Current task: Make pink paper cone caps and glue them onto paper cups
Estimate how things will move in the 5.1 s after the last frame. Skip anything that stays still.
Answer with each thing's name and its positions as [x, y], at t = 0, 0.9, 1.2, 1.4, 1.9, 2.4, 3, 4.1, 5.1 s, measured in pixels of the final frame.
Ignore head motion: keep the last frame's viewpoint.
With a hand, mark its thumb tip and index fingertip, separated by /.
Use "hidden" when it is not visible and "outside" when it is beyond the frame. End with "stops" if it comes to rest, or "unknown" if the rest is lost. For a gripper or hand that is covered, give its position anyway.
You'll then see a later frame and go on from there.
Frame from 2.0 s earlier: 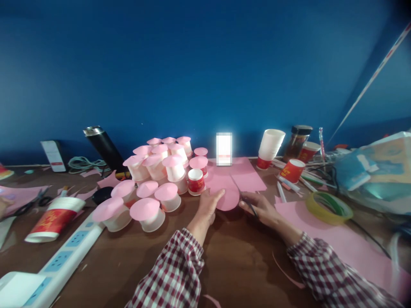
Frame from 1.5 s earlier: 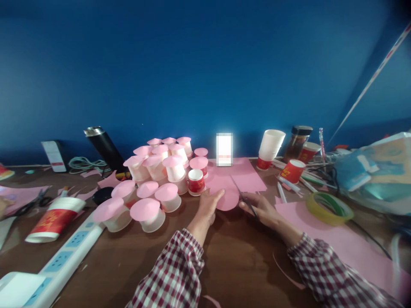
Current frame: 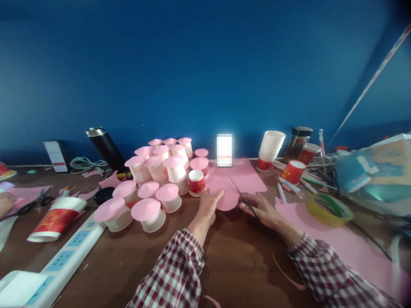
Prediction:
left hand: [225, 188]/[218, 183] [226, 189]/[216, 182] [225, 188]/[217, 182] [226, 188]/[219, 182] [225, 189]/[217, 182] [226, 189]/[217, 182] [231, 196]/[227, 186] [230, 194]/[221, 182] [227, 192]/[220, 184]

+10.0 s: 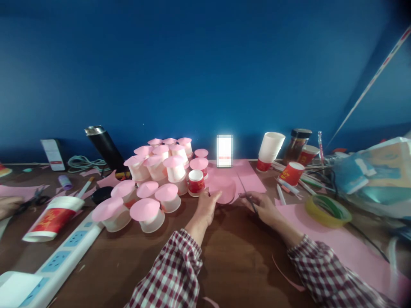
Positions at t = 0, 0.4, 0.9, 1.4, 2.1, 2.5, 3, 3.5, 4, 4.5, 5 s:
pink paper circle: [223, 191] [226, 190] [229, 190] [226, 193] [225, 193] [226, 194] [225, 194] [226, 194] [236, 205] [235, 202] [229, 194]
black-handled scissors: [248, 198] [249, 198] [250, 196] [248, 201] [247, 202] [247, 202] [249, 197] [251, 194] [248, 216] [249, 216] [249, 192]
left hand: [224, 190]/[221, 188] [227, 192]/[224, 186] [226, 190]/[225, 189] [223, 187]/[223, 185] [223, 186]/[223, 186] [223, 187]/[223, 186] [223, 187]/[222, 187] [223, 188]/[222, 187] [233, 198]/[237, 197] [232, 195]/[235, 196] [225, 189]/[224, 190]
right hand: [241, 201]/[240, 199] [242, 198]/[240, 197] [242, 199]/[241, 196] [242, 201]/[238, 197] [241, 203]/[237, 202] [241, 204]/[240, 206] [242, 197]/[240, 191] [245, 195]/[252, 188] [238, 218]/[236, 212] [238, 219]/[234, 212] [249, 196]/[248, 188]

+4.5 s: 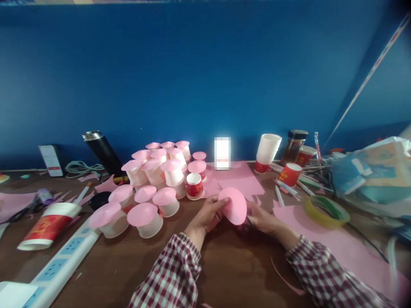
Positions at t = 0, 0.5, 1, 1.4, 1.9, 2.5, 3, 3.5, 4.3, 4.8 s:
pink paper circle: [233, 205] [227, 197] [225, 191] [223, 190] [223, 191] [225, 193] stops
black-handled scissors: [247, 219] [247, 194] [250, 194] [256, 225] [247, 232] [243, 224] [243, 222] [242, 222] [242, 223] [244, 225]
left hand: [229, 198]/[233, 198] [223, 192]/[222, 193] [222, 191]/[222, 189] [220, 191]/[217, 186] [219, 191]/[216, 185] [222, 193]/[220, 188] stops
right hand: [236, 222]/[232, 215] [246, 198]/[246, 191] [247, 197]/[247, 188] [252, 229]/[248, 221] [241, 239]/[244, 234] [237, 230]/[239, 224] stops

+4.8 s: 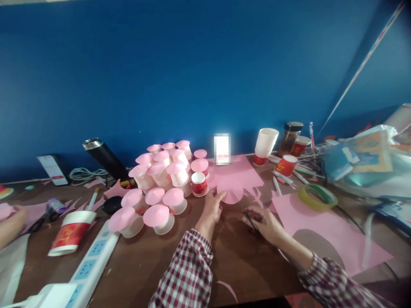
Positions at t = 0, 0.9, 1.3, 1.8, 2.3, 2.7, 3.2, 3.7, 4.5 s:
pink paper circle: [230, 191] [231, 191] [232, 191] [232, 191] [226, 189] [229, 204] [233, 233] [243, 240] [231, 227]
black-handled scissors: [248, 216] [251, 216] [250, 216] [250, 217] [265, 204] [263, 195] [267, 197] [272, 200] [272, 200]
left hand: [228, 191]/[226, 185] [228, 191]/[226, 185] [228, 191]/[226, 185] [229, 191]/[226, 185] [224, 188]/[219, 185] [226, 203]/[222, 197] [227, 232]/[224, 224] [238, 237]/[230, 224] [227, 239]/[222, 232]
right hand: [242, 219]/[242, 215] [245, 216]/[244, 214] [244, 218]/[244, 215] [244, 219]/[244, 214] [266, 210]/[269, 210] [267, 197]/[266, 195] unknown

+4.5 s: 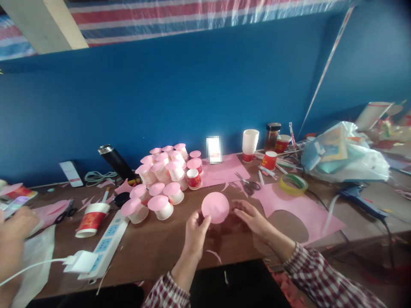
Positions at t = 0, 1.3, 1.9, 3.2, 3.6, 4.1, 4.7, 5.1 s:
pink paper circle: [216, 207] [224, 210] [225, 222] [222, 209] [223, 206] [224, 205] [222, 204] [223, 211]
left hand: [212, 215]/[210, 212] [219, 224]/[218, 214] [216, 216]/[219, 212] [214, 216]/[213, 218] [218, 212]/[216, 211] [219, 211]/[217, 211] [221, 213]/[219, 212] [207, 234]/[209, 227]
right hand: [235, 209]/[233, 203] [229, 217]/[233, 221] [239, 223]/[245, 227] [234, 212]/[235, 212] [233, 207]/[234, 209] [232, 209]/[233, 210] [228, 207]/[228, 205] [236, 214]/[232, 203]

